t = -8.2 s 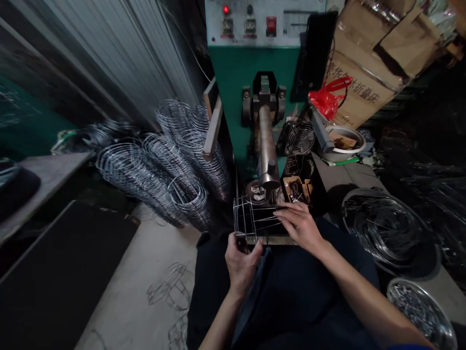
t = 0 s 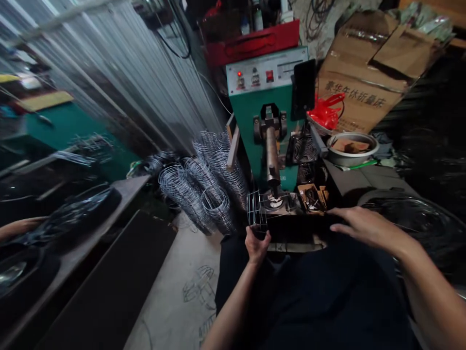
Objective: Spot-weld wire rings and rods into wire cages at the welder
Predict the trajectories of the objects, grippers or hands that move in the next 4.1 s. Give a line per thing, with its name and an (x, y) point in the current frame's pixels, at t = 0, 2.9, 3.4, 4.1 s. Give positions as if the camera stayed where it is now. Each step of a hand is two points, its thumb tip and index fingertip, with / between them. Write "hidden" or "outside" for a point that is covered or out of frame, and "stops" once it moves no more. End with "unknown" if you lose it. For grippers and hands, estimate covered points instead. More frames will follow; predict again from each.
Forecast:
curved wire cage frame: (256, 211) (253, 228) (262, 219) (255, 212)
left hand: (268, 232)/(258, 227) (262, 241)/(249, 229) (270, 236)/(256, 224) (263, 230)/(249, 221)
right hand: (337, 227)/(331, 215) (327, 215)/(325, 214) (288, 212)/(283, 213) (278, 205)/(273, 206)

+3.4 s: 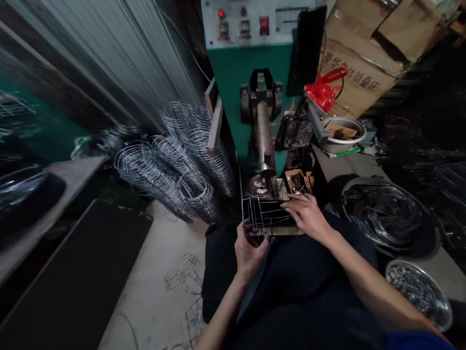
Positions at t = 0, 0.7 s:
curved wire cage frame: (258, 216) (249, 208)
left hand: (267, 235)/(250, 220) (259, 227)/(241, 217)
right hand: (288, 208)/(281, 208) (277, 200)/(271, 201)

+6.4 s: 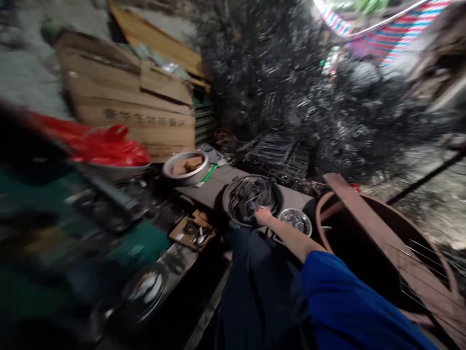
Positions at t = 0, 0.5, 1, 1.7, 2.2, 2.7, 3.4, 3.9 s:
thin bent wire rod: hidden hidden (195, 249) outside (146, 342) (135, 328) (129, 322) (128, 318)
right hand: (256, 220)/(257, 215) (248, 201)/(251, 202) (206, 235)/(217, 240) (170, 298)/(198, 286) (169, 291)/(198, 276) (158, 284)/(186, 267) (153, 275)/(181, 259) (149, 272)/(177, 257)

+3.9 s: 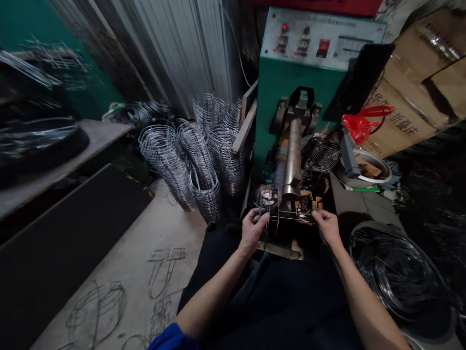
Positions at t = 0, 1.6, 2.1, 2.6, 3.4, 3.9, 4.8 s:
curved wire cage frame: (269, 212) (273, 214) (270, 215) (267, 217) (266, 225) (267, 225) (270, 218)
thin bent wire rod: (288, 216) (302, 218) hidden hidden hidden hidden hidden
thin bent wire rod: hidden hidden hidden (408, 266) (286, 232) (287, 228) (290, 224)
right hand: (312, 211)/(323, 223) (340, 217)/(339, 216) (372, 272)/(377, 271) (424, 275)/(411, 276) (311, 221)/(321, 233) (310, 216)/(324, 229) (312, 212)/(324, 225)

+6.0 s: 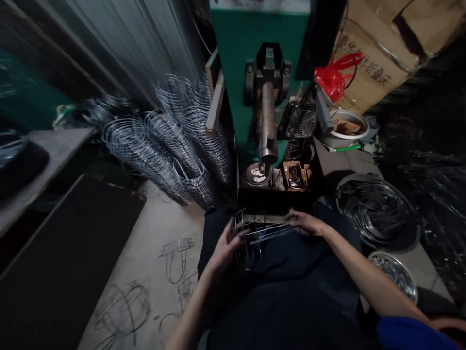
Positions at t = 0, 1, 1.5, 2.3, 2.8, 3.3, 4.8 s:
curved wire cage frame: (251, 239) (262, 198) (259, 189) (259, 187) (260, 187) (259, 181) (281, 249)
left hand: (241, 236)/(236, 215) (261, 213)/(257, 212) (261, 205)/(254, 207) (261, 199)/(255, 202) (264, 198)/(256, 197) (262, 190)/(255, 191) (269, 213)/(272, 210)
right hand: (288, 222)/(287, 219) (293, 184)/(303, 192) (285, 176)/(296, 183) (283, 170)/(294, 176) (292, 178)/(296, 184) (287, 173)/(293, 180) (291, 210)/(285, 203)

